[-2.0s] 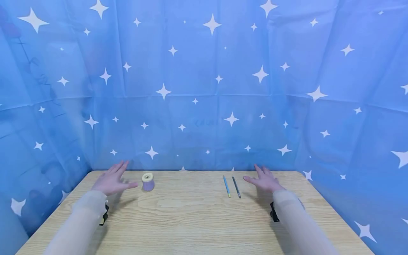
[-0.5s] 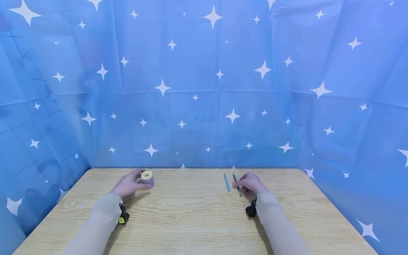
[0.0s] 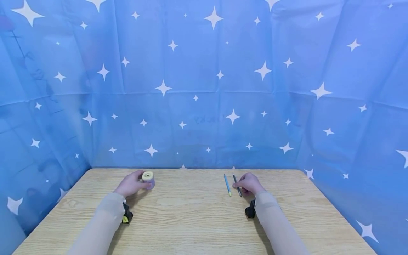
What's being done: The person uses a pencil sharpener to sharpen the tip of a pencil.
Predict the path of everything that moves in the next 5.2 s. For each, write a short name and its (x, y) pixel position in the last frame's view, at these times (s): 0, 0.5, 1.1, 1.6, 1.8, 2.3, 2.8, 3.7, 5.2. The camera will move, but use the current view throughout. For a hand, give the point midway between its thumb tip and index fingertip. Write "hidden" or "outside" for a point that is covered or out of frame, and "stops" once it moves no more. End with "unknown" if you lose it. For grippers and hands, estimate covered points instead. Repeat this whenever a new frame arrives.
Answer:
purple pencil sharpener with yellow top: (148, 180) (152, 176) (156, 171) (163, 167) (166, 166) (173, 166) (178, 165) (183, 167) (188, 168)
dark striped pencil: (237, 185) (238, 184) (234, 169) (228, 164) (224, 165) (214, 165) (210, 165) (202, 166) (203, 168)
left hand: (154, 179) (159, 175) (162, 172) (170, 169) (173, 168) (180, 167) (185, 167) (190, 168) (196, 169)
right hand: (243, 186) (243, 186) (240, 173) (235, 167) (230, 166) (220, 166) (217, 166) (209, 168) (208, 168)

